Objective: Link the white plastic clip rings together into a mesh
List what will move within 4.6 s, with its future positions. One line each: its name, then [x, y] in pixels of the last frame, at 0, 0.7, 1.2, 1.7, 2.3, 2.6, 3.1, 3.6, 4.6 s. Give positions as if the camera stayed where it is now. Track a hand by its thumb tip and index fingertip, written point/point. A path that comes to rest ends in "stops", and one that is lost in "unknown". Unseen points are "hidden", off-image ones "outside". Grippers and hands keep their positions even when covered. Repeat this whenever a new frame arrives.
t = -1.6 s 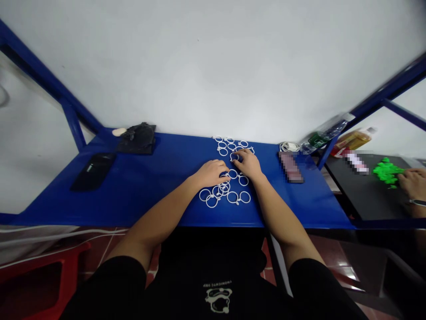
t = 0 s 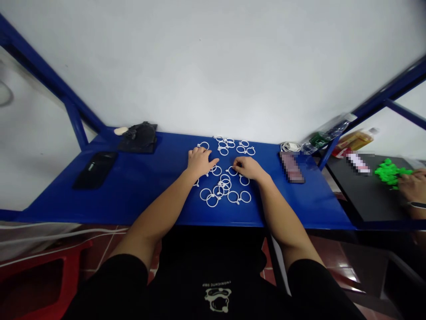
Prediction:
white plastic clip ring: [204, 146] [213, 143] stops
white plastic clip ring: [233, 171] [232, 171] [232, 161] [231, 162] [227, 162] [225, 162] [234, 157] [233, 154] [232, 151]
white plastic clip ring: [217, 171] [217, 171] [217, 171] [217, 171] [217, 171] [217, 171] [217, 171] [217, 170] [223, 159]
left hand: [218, 159]/[212, 153] [216, 154]/[213, 143] [226, 163]/[229, 158] [226, 162]/[228, 163] [223, 161]/[226, 164] [218, 161]/[221, 165] [222, 159]/[225, 156] [224, 171]/[222, 165] [226, 155]/[221, 153]
right hand: [234, 167]/[234, 168] [234, 167]/[234, 168] [232, 157]/[231, 158] [233, 158]/[231, 159] [231, 160]/[230, 160] [226, 164]/[226, 164] [237, 152]/[237, 154] [237, 156]/[238, 159] [228, 162]/[225, 155]

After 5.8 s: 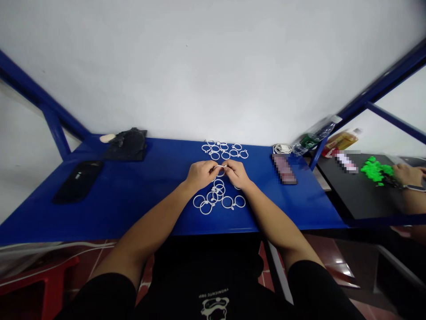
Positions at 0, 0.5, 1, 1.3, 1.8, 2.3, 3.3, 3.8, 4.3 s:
white plastic clip ring: [220, 169] [225, 160] [230, 162] [228, 163] [220, 162] [218, 158] stops
white plastic clip ring: hidden hidden hidden hidden hidden [216, 175] [222, 162] [235, 155] [237, 156]
left hand: [219, 166]/[217, 169] [219, 166]/[219, 161] [220, 175]/[218, 170] [220, 176]/[219, 170] [222, 179]/[221, 170] [219, 177]/[216, 177] [219, 166]/[219, 167] [219, 171]/[220, 168] [219, 171]/[220, 168]
right hand: [224, 167]/[222, 170] [232, 162]/[225, 161] [234, 166]/[229, 161] [237, 162]/[235, 161] [223, 169]/[221, 165] [223, 166]/[220, 158] [227, 161]/[220, 162] [241, 157]/[230, 156] [240, 155]/[230, 153]

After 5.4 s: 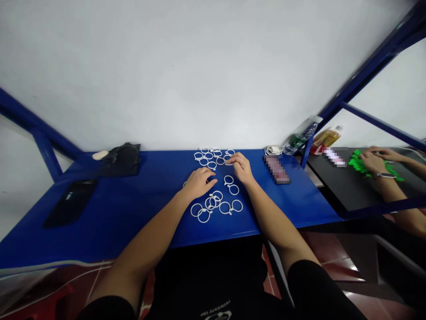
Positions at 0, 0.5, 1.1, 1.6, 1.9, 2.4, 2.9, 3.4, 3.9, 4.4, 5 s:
white plastic clip ring: [228, 161] [224, 166] [214, 174] [216, 174] [216, 173] [223, 163] [221, 168] stops
white plastic clip ring: hidden hidden hidden hidden hidden [205, 183] [205, 183] [206, 183] [207, 179] [212, 169] [210, 167]
left hand: [216, 180]/[216, 176] [216, 180]/[216, 175] [209, 171]/[210, 175] [211, 173]/[212, 175] [212, 174]/[212, 175] [211, 172]/[210, 169] [211, 176]/[210, 173] [209, 178]/[206, 173] [205, 175]/[206, 176] [208, 170]/[210, 167] [213, 171]/[209, 172]
right hand: [234, 161]/[224, 162] [226, 163]/[221, 158] [215, 173]/[208, 167] [220, 172]/[210, 170] [221, 173]/[209, 169] [229, 166]/[219, 161] [221, 172]/[217, 168] [225, 172]/[223, 171] [216, 177]/[215, 172] [216, 174]/[214, 177] [215, 170]/[213, 169]

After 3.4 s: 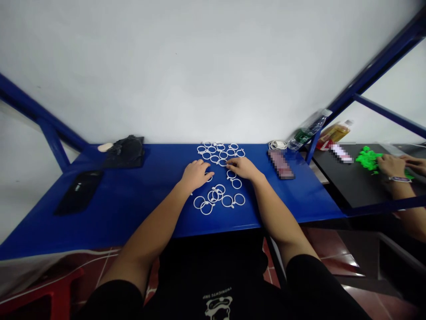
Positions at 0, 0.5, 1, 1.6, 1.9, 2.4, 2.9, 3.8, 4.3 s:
white plastic clip ring: [208, 177] [210, 173] [215, 163] [213, 161] [217, 164] [219, 167] [233, 152] hidden hidden
left hand: [212, 173]/[209, 167] [208, 169]/[209, 170] [211, 165]/[213, 161] [216, 165]/[212, 166] [217, 167]/[216, 174] [218, 168]/[217, 177] [211, 165]/[211, 162] [206, 173]/[198, 166] [206, 171]/[207, 167]
right hand: [228, 166]/[226, 165] [219, 171]/[218, 166] [219, 168]/[217, 171] [218, 164]/[216, 163] [218, 165]/[218, 165] [222, 168]/[220, 169] [238, 155]/[233, 152] [232, 161]/[229, 157] [225, 164]/[221, 162]

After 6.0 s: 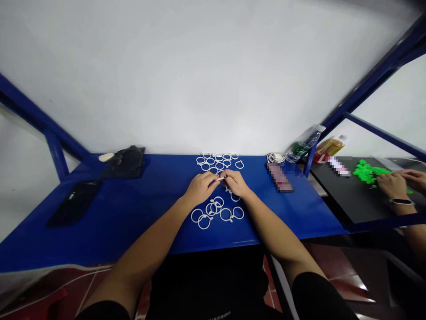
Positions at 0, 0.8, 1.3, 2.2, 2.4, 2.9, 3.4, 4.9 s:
white plastic clip ring: hidden hidden [206, 181] [230, 164] [245, 160] [242, 157] stops
white plastic clip ring: [230, 187] [230, 187] [230, 187] [230, 187] [230, 187] [230, 187] [227, 185] [220, 179]
left hand: [218, 181]/[220, 180] [203, 182]/[197, 177] [208, 177]/[209, 177] [214, 178]/[215, 175] [214, 181]/[214, 177] [220, 199]/[217, 189] [217, 191]/[217, 184] [215, 182]/[215, 182]
right hand: [225, 177]/[220, 180] [241, 169]/[239, 167] [224, 173]/[222, 166] [235, 168]/[230, 164] [246, 164]/[242, 159] [234, 177]/[231, 174] [226, 187]/[223, 187] [225, 183]/[216, 183]

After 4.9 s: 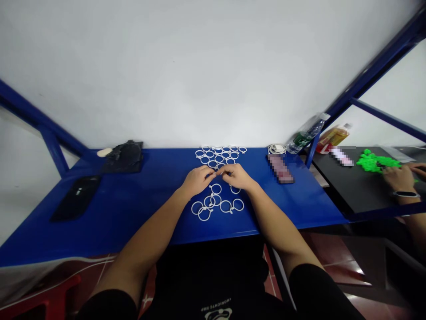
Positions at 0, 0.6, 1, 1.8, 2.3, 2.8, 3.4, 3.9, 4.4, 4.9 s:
white plastic clip ring: [219, 172] [235, 155] [245, 158] [245, 156] [245, 156] [245, 156] [245, 156] [245, 156] [245, 156] hidden
white plastic clip ring: [185, 196] [185, 196] [184, 194] [212, 167] [216, 172] [219, 173] [220, 170] [238, 163] hidden hidden
white plastic clip ring: [216, 189] [216, 189] [216, 189] [216, 189] [216, 189] [216, 189] [216, 189] [215, 188] [211, 176] [208, 176]
left hand: [214, 175]/[214, 175] [208, 173]/[207, 169] [190, 193]/[187, 184] [209, 168]/[211, 162] [213, 172]/[215, 170] [215, 176]/[218, 173] [214, 175]/[218, 171] [217, 187]/[217, 183] [213, 173]/[213, 172] [216, 177]/[212, 175]
right hand: [225, 176]/[215, 176] [237, 161]/[230, 152] [245, 161]/[245, 149] [218, 170]/[216, 166] [217, 173]/[215, 173] [219, 175]/[217, 175] [226, 171]/[216, 169] [248, 162]/[240, 155] [224, 169]/[221, 168] [240, 154]/[236, 152]

